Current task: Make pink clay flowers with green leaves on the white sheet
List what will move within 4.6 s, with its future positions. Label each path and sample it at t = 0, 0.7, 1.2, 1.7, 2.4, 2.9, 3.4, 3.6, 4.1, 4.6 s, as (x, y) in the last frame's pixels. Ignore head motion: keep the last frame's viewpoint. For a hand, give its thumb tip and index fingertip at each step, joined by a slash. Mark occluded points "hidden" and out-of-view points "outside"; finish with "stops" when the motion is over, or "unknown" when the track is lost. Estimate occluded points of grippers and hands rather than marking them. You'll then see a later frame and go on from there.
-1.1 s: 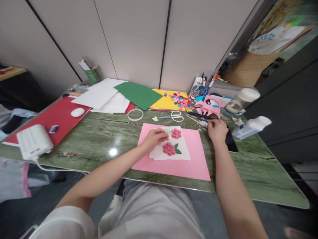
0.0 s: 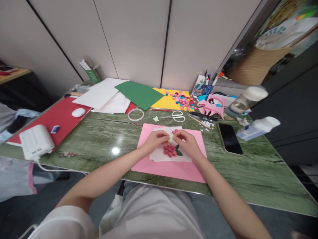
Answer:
light green paper leaf: (171, 138) (170, 140) (171, 142) (170, 142) (170, 141) (166, 136) (165, 133) (171, 138) (172, 144) (189, 123)
left hand: (170, 138)/(169, 139) (170, 139)/(170, 140) (170, 140)/(169, 141) (170, 140)/(170, 140) (169, 140)/(169, 140) (166, 133)/(165, 134) (165, 132)/(163, 132) (170, 138)/(169, 138) (172, 144)/(173, 145) (166, 134)/(167, 137)
right hand: (175, 138)/(175, 138) (175, 139)/(172, 138) (176, 138)/(175, 139) (175, 140)/(172, 139) (207, 123)/(206, 123) (217, 125)/(214, 123) (213, 124)/(213, 117) (188, 130)/(186, 128) (176, 141)/(175, 140) (194, 124)/(193, 126)

